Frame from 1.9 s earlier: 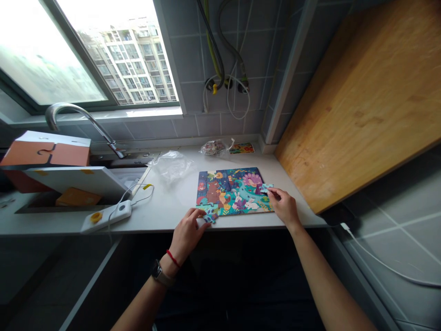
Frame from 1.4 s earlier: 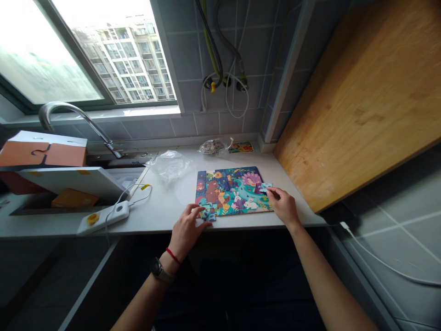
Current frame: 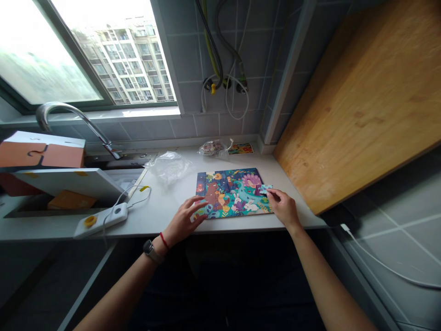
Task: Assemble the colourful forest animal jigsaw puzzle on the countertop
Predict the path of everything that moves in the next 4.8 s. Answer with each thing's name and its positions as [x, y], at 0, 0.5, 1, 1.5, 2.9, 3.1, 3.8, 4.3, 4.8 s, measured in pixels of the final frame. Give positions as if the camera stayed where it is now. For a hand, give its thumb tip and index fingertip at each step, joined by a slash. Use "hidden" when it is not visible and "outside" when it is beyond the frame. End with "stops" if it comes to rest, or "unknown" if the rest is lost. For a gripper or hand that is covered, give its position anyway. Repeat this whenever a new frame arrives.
light blue corner puzzle piece: [266, 189] [265, 189] [266, 190] [265, 189] [212, 174] [212, 174] [193, 214] [199, 215] [198, 215]
dark blue puzzle piece: [223, 186] [222, 185] [211, 190] [199, 202] [184, 203] [184, 203] [171, 200] stops
left hand: [205, 214]/[209, 204] [220, 193]/[223, 183] [208, 194]/[211, 186] [198, 201]/[197, 203] [183, 205]/[183, 212] [183, 206]/[182, 212] [169, 199]/[173, 208] stops
right hand: [268, 193]/[265, 191] [269, 193]/[266, 191] [269, 193]/[266, 191] [270, 193]/[267, 192] [210, 170]/[211, 170] [210, 170]/[211, 171] [190, 212]/[187, 213] [197, 221]/[196, 208] [200, 221]/[193, 212]

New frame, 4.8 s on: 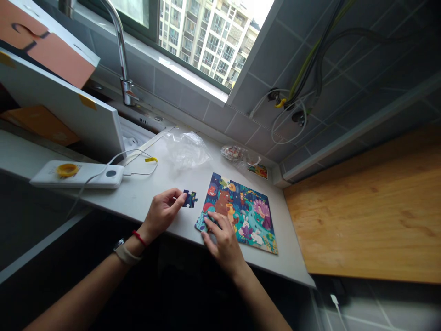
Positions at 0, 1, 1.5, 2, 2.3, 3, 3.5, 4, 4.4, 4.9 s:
dark blue puzzle piece: [189, 199] [193, 200] [223, 217] [232, 180] [224, 181] stops
left hand: [188, 195]/[183, 205] [192, 198]/[188, 206] [224, 215]/[217, 223] [213, 173]/[218, 172] [214, 179]/[219, 177] [218, 186]/[222, 181] [221, 187]/[222, 178] [218, 180]/[219, 173] [221, 204]/[235, 196] [201, 266]/[236, 257]
right hand: [205, 231]/[201, 218] [208, 237]/[203, 219] [227, 219]/[224, 208] [232, 178]/[233, 179] [224, 177]/[226, 178] [224, 179]/[224, 178] [225, 178]/[224, 179] [256, 211]/[254, 208] [280, 221]/[272, 222] [276, 219]/[270, 223]

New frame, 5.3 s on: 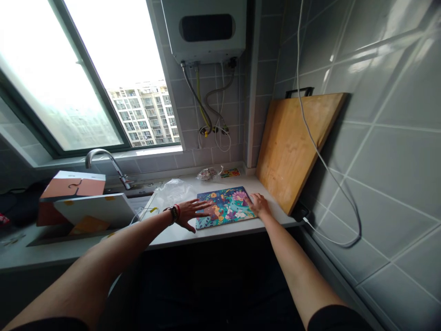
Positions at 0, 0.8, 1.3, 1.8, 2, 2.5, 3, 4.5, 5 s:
small clear plastic bag: [208, 174] [208, 174] [208, 174] [209, 175] [208, 176] [206, 175] [206, 173] [202, 179] [198, 179]
bunch of loose puzzle pieces: [206, 174] [206, 174] [206, 174] [206, 174] [206, 176] [203, 176] [204, 173] [203, 180] [208, 189]
left hand: [195, 234]/[210, 215] [219, 209]/[216, 197] [218, 208]/[217, 198] [194, 188]/[202, 190] [199, 182]/[204, 183] [200, 184]/[206, 187] [198, 182]/[202, 185] [196, 180]/[200, 183] unknown
right hand: [245, 198]/[249, 196] [241, 200]/[245, 194] [240, 190]/[240, 190] [214, 176]/[212, 173] [210, 180]/[204, 172] [203, 180]/[196, 176] [203, 176]/[200, 172] [201, 187]/[197, 176] [209, 191]/[200, 186]

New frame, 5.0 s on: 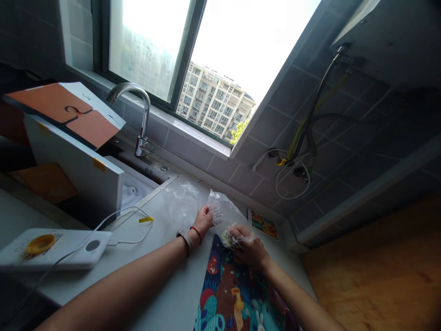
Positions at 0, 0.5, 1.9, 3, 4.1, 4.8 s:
small clear plastic bag: [229, 213] [222, 207] [227, 204] stops
bunch of loose puzzle pieces: [234, 239] [252, 233] [260, 233] stops
orange and white puzzle piece: hidden hidden [268, 251] [258, 279] [264, 287] [264, 287]
red and white puzzle piece: hidden [234, 232] [234, 232] [234, 232] [235, 237] [235, 270]
pale blue puzzle piece with red stripe: hidden hidden hidden hidden [274, 266] [251, 271]
right hand: [235, 243]/[228, 228] [256, 239]/[250, 220] [267, 251]/[276, 251] [259, 269]/[259, 268] [262, 264]/[261, 264] [249, 283]/[244, 271]

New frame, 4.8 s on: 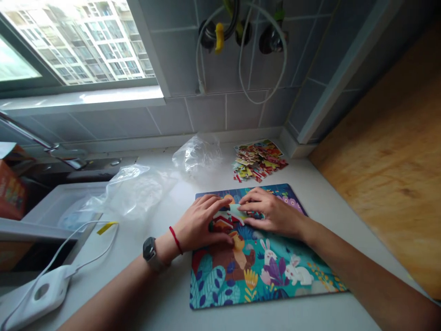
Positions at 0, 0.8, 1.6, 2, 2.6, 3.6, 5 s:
pale blue puzzle piece with red stripe: [238, 212] [228, 219] [228, 221] [222, 224] stops
yellow and red striped puzzle piece: hidden hidden hidden hidden hidden [268, 175] [220, 237]
left hand: [233, 242]/[233, 203] [229, 238]/[226, 213] [229, 236]/[226, 213] [232, 228]/[229, 210] [229, 220]/[229, 210] [222, 217]/[227, 212] [210, 214]/[227, 219]
right hand: [244, 220]/[236, 213] [245, 228]/[235, 225] [241, 238]/[230, 226] [244, 206]/[238, 194] [257, 184]/[255, 178] [265, 180]/[268, 170] [231, 246]/[228, 240]

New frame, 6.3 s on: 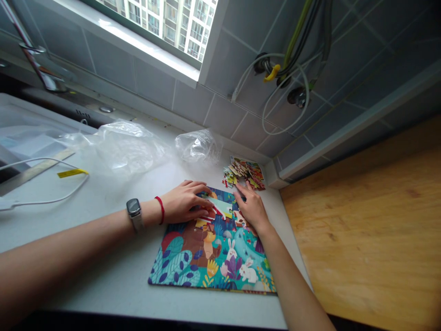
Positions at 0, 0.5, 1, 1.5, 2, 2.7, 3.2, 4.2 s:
lime green puzzle piece: hidden [239, 190] [236, 194] [230, 207] [223, 220] [232, 203] [245, 190] [222, 240]
left hand: [209, 213]/[214, 210] [210, 208]/[211, 206] [209, 209]/[209, 208] [201, 205]/[210, 208] [197, 199]/[206, 205] [199, 199]/[206, 205] [199, 199]/[206, 205] [202, 235]/[213, 208]
right hand: [234, 193]/[233, 183] [236, 193]/[234, 186] [242, 194]/[239, 186] [234, 204]/[233, 196] [226, 212]/[227, 214] [239, 199]/[236, 190] [252, 189]/[251, 182] [227, 231]/[233, 229]

